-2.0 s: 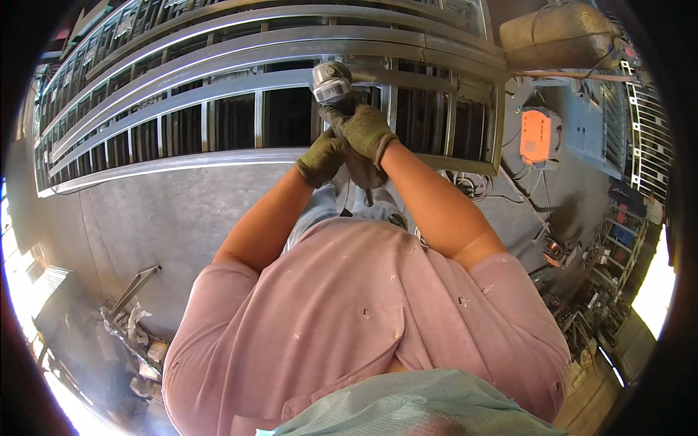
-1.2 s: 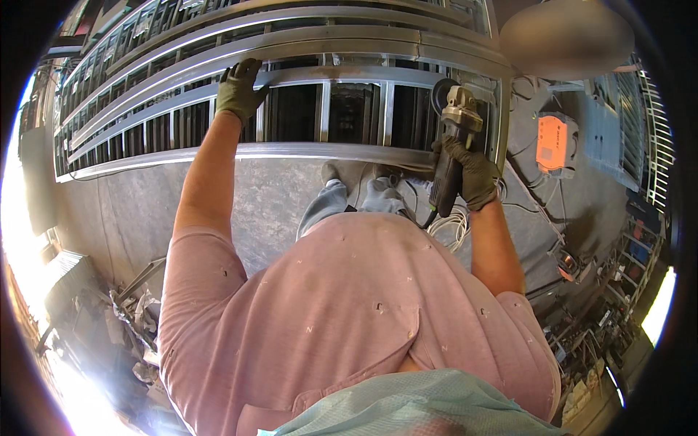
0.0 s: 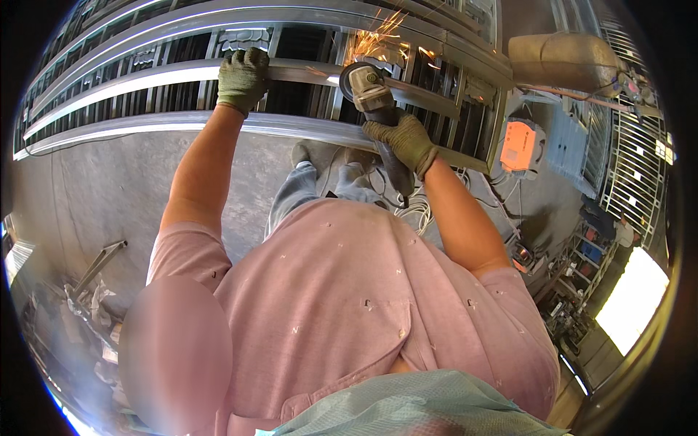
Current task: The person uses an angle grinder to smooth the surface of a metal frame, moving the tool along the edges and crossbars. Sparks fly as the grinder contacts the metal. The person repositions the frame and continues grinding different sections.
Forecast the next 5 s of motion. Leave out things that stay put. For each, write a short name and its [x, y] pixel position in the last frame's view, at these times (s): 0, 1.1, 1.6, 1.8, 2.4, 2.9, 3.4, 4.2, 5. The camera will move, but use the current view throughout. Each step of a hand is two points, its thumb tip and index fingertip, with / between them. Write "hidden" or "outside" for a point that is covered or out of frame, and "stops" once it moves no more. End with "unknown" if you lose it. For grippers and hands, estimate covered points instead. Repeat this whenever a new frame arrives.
angle grinder: [377, 113] [394, 109] [456, 162] [432, 147] [410, 122] [388, 115] [369, 114] [374, 113] [411, 127]
left hand: [267, 77]/[264, 56] [269, 76]/[267, 58] [228, 70]/[231, 60] [232, 76]/[240, 60] [239, 71]/[242, 61] [238, 73]/[244, 61] [237, 73]/[244, 60] [235, 70]/[239, 60] [242, 67]/[241, 62]
right hand: [367, 132]/[373, 122] [383, 119]/[387, 118] [445, 161]/[445, 161] [417, 158]/[421, 152] [391, 126]/[399, 130] [371, 124]/[385, 125] [361, 127]/[375, 124] [357, 125]/[369, 122] [388, 127]/[399, 135]

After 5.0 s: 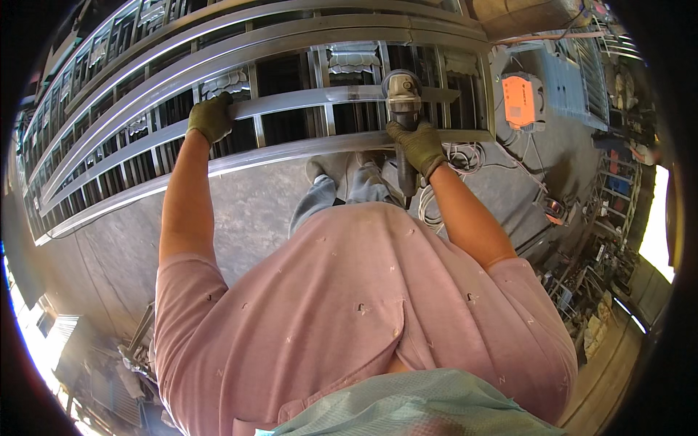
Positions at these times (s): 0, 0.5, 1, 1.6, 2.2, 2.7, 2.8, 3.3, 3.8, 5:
angle grinder: [405, 118] [392, 118] [371, 119] [499, 180] [511, 199] [518, 151] [507, 133] [468, 76] [362, 46] [235, 320]
long square steel tube: [234, 109] [235, 109] [234, 109] [232, 109] [232, 108] [173, 112] stops
long square steel tube: hidden hidden hidden [229, 48] [229, 48] [229, 48] [229, 48] [229, 48] [229, 48] [150, 92]
left hand: [231, 108]/[228, 103] [227, 114]/[227, 103] [228, 109]/[226, 105] [229, 107]/[225, 103] [245, 115]/[239, 96] [400, 125]/[389, 111] [452, 160]/[445, 125] [448, 138]/[438, 113] [398, 119]/[382, 96] [260, 305]/[245, 298]
right hand: [383, 126]/[396, 128] [373, 129]/[390, 128] [356, 134]/[377, 129] [504, 172]/[495, 170] [524, 194]/[514, 184] [531, 148]/[517, 135] [520, 126]/[505, 116] [471, 70]/[460, 66] [360, 80]/[347, 69] [268, 58]/[283, 28]

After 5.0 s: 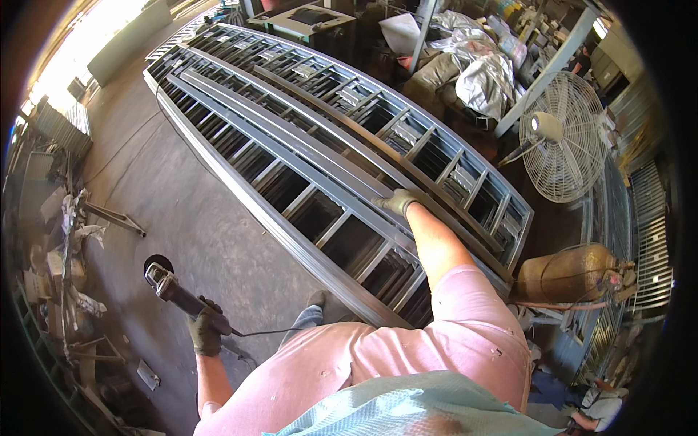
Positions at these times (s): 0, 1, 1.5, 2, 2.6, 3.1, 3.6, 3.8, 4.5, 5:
angle grinder: [183, 298] [194, 277] [190, 272] [188, 268] [194, 258] [192, 258] [201, 254] [206, 254] [215, 247] [321, 242]
long square steel tube: [300, 138] [276, 150] [290, 183] [284, 187] [280, 184] [287, 191] [287, 191] [287, 191] [322, 212] [346, 236]
left hand: [208, 313]/[204, 299] [215, 289]/[214, 278] [211, 286]/[210, 275] [209, 285]/[212, 278] [214, 274]/[216, 261] [212, 279]/[214, 264] [220, 278]/[222, 262] [223, 279]/[226, 262] [225, 272]/[232, 254] [324, 293]/[322, 277]
right hand: [372, 202]/[396, 194] [383, 260]/[399, 261] [374, 273]/[390, 270] [377, 278]/[393, 276] [373, 267]/[388, 267] [393, 238]/[408, 207] [407, 218]/[427, 192] [375, 254]/[394, 232] [338, 231]/[349, 224] [323, 292]/[336, 269]

